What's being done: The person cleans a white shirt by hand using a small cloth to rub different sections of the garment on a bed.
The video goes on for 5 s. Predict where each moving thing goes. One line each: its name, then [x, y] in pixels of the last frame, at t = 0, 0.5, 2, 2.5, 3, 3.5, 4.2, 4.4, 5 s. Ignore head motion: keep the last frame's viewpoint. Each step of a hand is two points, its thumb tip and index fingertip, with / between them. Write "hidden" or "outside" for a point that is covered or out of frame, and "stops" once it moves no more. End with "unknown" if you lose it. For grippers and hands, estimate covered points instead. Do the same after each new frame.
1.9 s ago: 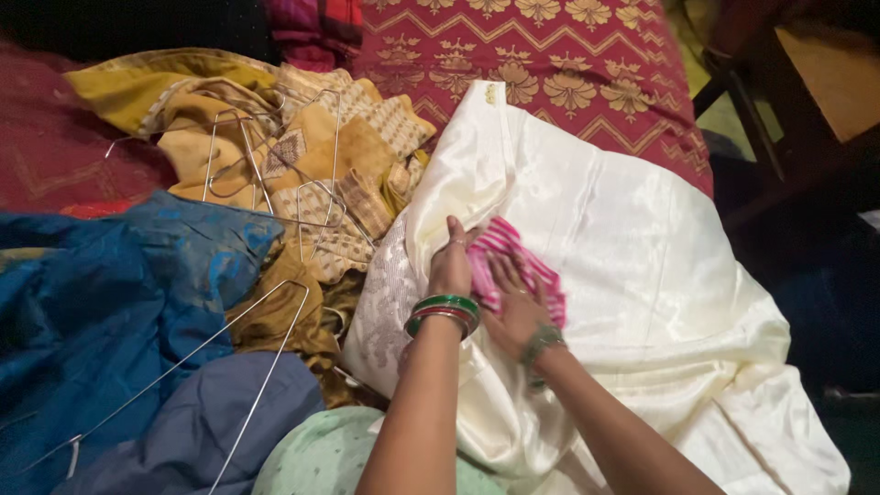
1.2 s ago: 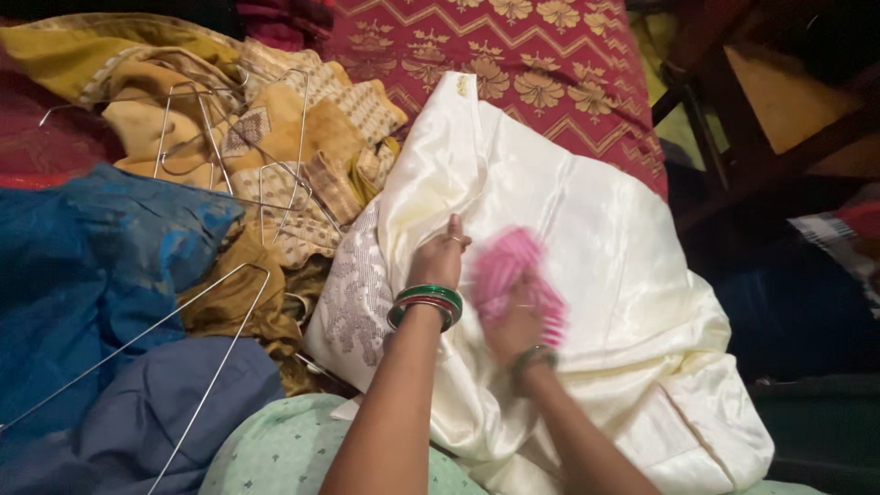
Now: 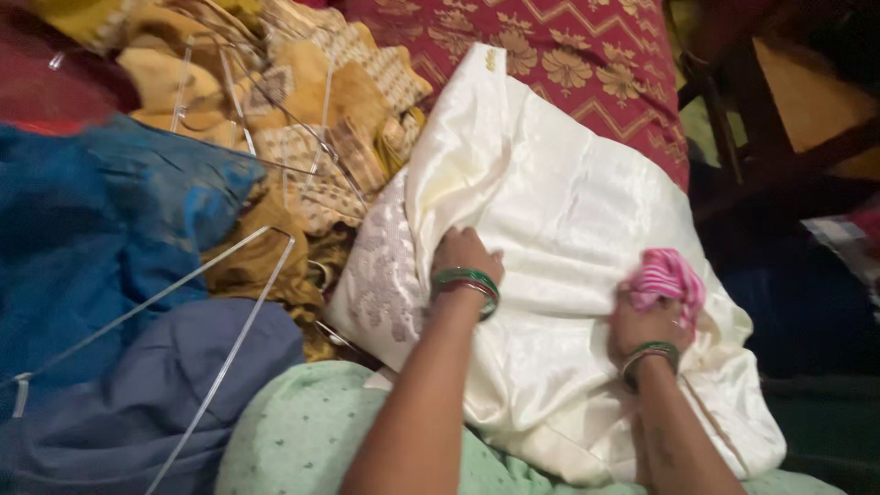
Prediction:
pink and white striped cloth: [665, 283] [572, 226] [524, 248] [494, 176] [593, 239] [622, 263] [521, 256] [495, 243] [660, 264]
white satin shirt: [557, 275] [556, 275] [562, 259] [560, 253] [556, 278] [581, 292] [606, 308] [605, 317] [542, 315]
left hand: [500, 256]/[467, 240] [475, 244]/[434, 209] [464, 210]/[394, 186] [459, 224]/[423, 168] [439, 219]/[426, 175] [451, 222]/[418, 181] [332, 207]/[342, 182] [472, 185]/[457, 150] [504, 247]/[495, 205]
right hand: [622, 284]/[671, 280] [542, 240]/[568, 210] [497, 286]/[501, 240] [464, 205]/[472, 161] [565, 250]/[609, 218] [602, 278]/[632, 244] [492, 295]/[503, 237] [502, 277]/[502, 227] [634, 263]/[643, 241]

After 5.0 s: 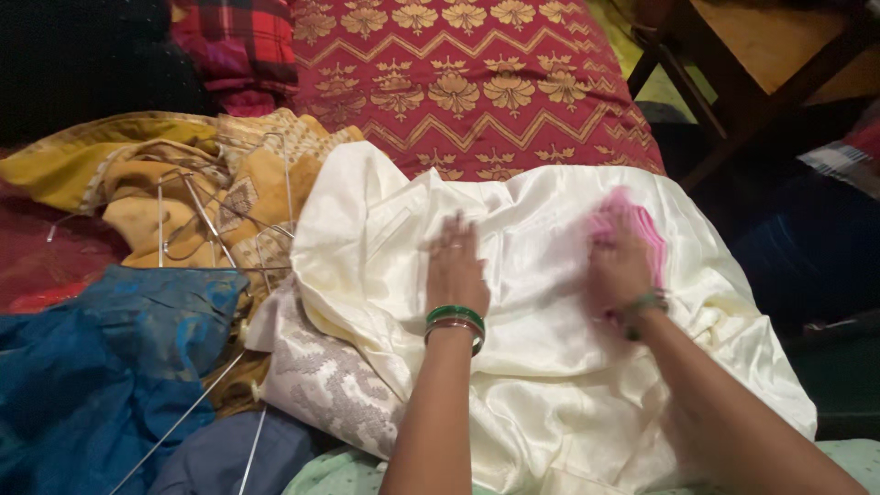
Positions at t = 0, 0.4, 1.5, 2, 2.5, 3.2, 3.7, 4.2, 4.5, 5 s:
pink and white striped cloth: [626, 241] [539, 230] [618, 201] [531, 153] [578, 254] [586, 239] [578, 228] [548, 248] [568, 160] [559, 260]
white satin shirt: [529, 323] [516, 320] [513, 309] [516, 303] [516, 303] [511, 301] [507, 279] stops
left hand: [472, 270]/[451, 233] [475, 248]/[462, 217] [431, 220]/[439, 206] [429, 197]/[418, 169] [505, 230]/[464, 203] [394, 181]/[401, 166] [518, 248]/[487, 213] [506, 254]/[491, 216] [512, 244]/[495, 213] [505, 247]/[488, 214]
right hand: [600, 248]/[605, 222] [487, 237]/[473, 235] [592, 200]/[601, 185] [500, 171]/[514, 141] [569, 281]/[578, 258] [572, 254]/[588, 228] [558, 250]/[568, 222] [524, 277]/[540, 234] [547, 178]/[566, 143] [548, 295]/[560, 258]

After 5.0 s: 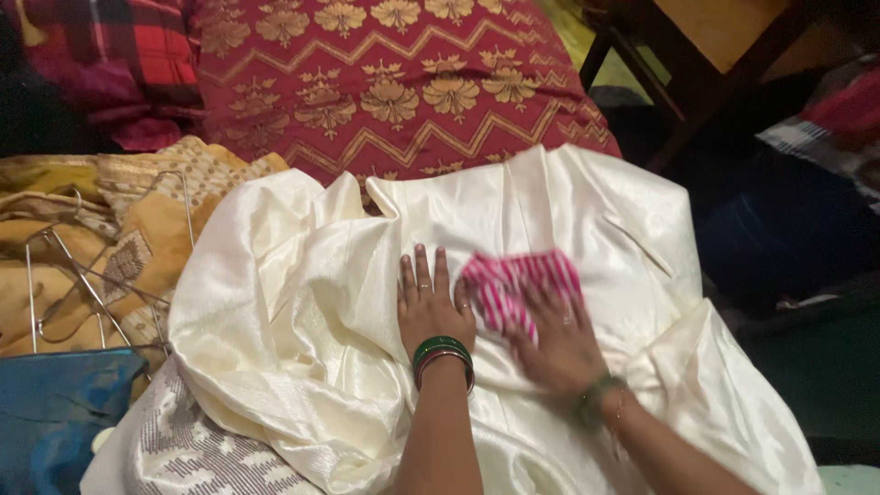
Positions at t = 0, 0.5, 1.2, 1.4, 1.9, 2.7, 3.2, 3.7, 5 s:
pink and white striped cloth: [520, 289] [510, 222] [593, 327] [584, 320] [605, 252] [510, 285] [535, 376] [580, 318] [675, 332]
white satin shirt: [447, 330] [447, 330] [530, 380] [526, 379] [529, 364] [516, 331] [532, 366] [547, 384] [547, 384]
left hand: [460, 283]/[437, 248] [459, 282]/[439, 245] [420, 346]/[410, 305] [439, 326]/[403, 266] [383, 268]/[371, 262] [443, 311]/[424, 268] [487, 323]/[481, 296] [493, 342]/[449, 289] [531, 366]/[496, 319]
right hand: [512, 330]/[521, 285] [499, 242]/[521, 217] [598, 384]/[604, 319] [579, 366]/[609, 286] [601, 284]/[616, 285] [491, 320]/[504, 276] [521, 417]/[517, 372] [587, 343]/[600, 299] [669, 375]/[674, 336]

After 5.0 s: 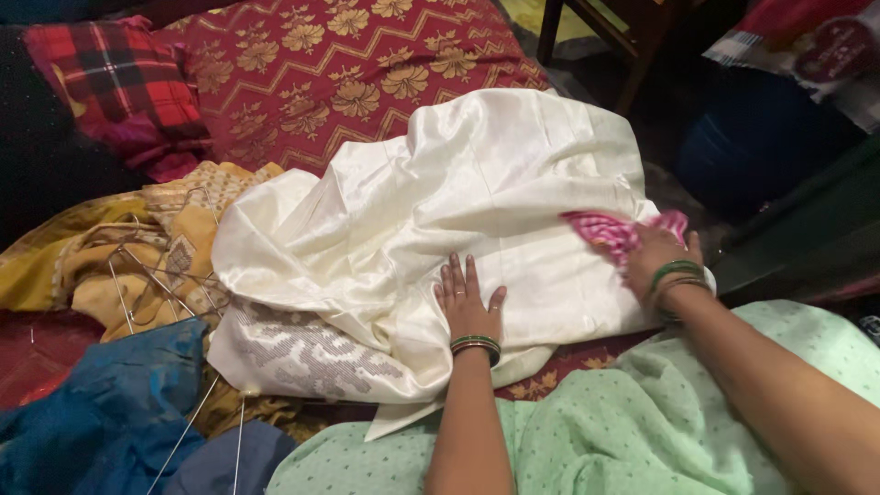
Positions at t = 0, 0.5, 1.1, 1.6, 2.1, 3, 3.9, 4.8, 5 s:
pink and white striped cloth: [622, 235] [537, 240] [541, 282] [577, 196] [531, 233] [580, 210] [595, 225] [524, 305] [562, 341]
white satin shirt: [461, 254] [461, 254] [461, 254] [461, 254] [461, 254] [461, 254] [461, 254] [428, 267] [463, 291]
left hand: [503, 289]/[467, 256] [493, 279]/[459, 245] [486, 275]/[451, 238] [483, 269]/[451, 238] [476, 274]/[454, 237] [480, 265]/[455, 235] [478, 261]/[458, 232] [508, 296]/[486, 274] [548, 339]/[531, 306]
right hand: [622, 272]/[624, 239] [537, 253]/[549, 211] [532, 304]/[528, 271] [563, 201]/[595, 171] [526, 250]/[523, 214] [573, 223]/[585, 181] [607, 224]/[610, 206] [567, 317]/[553, 295] [580, 348]/[557, 329]

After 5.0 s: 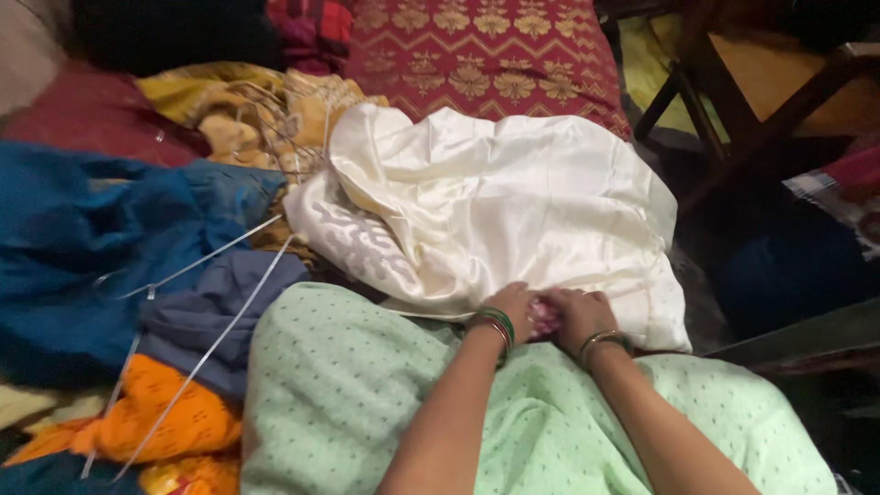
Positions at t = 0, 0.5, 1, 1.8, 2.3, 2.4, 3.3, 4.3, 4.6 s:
pink and white striped cloth: [543, 316] [643, 302] [536, 295] [544, 248] [521, 243] [524, 251] [528, 232] [636, 222] [591, 198]
white satin shirt: [495, 220] [512, 230] [515, 233] [509, 223] [514, 222] [512, 220] [506, 213] [488, 200] [488, 200]
left hand: [534, 312]/[533, 285] [562, 345]/[574, 339] [500, 297]/[468, 240] [471, 282]/[485, 226] [489, 247]/[493, 244] [488, 255]/[490, 248] [445, 244]/[443, 248] [504, 243]/[489, 212] [505, 246]/[489, 211]
right hand: [554, 327]/[544, 306] [656, 309]/[645, 282] [532, 328]/[531, 306] [556, 267]/[561, 255] [516, 269]/[513, 235] [513, 275]/[513, 261] [522, 253]/[528, 224] [640, 233]/[656, 226] [588, 211]/[591, 218]

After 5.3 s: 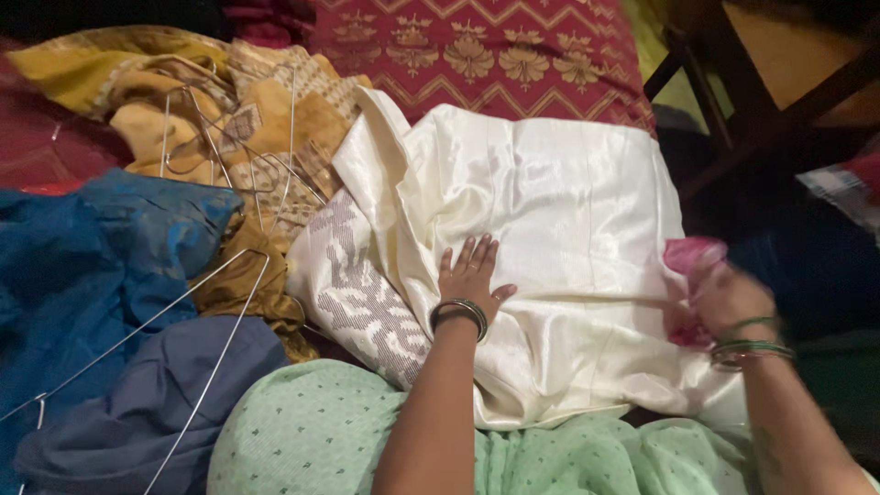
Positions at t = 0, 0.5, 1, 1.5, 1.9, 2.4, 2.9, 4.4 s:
pink and white striped cloth: [692, 282] [575, 266] [612, 239] [526, 241] [636, 235] [570, 251] [572, 317] [535, 250]
white satin shirt: [502, 261] [502, 259] [512, 261] [512, 261] [512, 261] [512, 261] [545, 266] [541, 244]
left hand: [514, 286]/[494, 238] [513, 283]/[494, 238] [506, 276]/[496, 236] [479, 258]/[459, 216] [479, 260]/[458, 218] [484, 268]/[466, 225] [548, 388]/[534, 356] [500, 255]/[504, 240]
right hand: [705, 262]/[715, 273] [675, 257]/[673, 257] [592, 232]/[613, 201] [532, 272]/[532, 234] [610, 245]/[621, 218] [546, 288]/[556, 244] [591, 335]/[582, 308] [545, 288]/[540, 227]

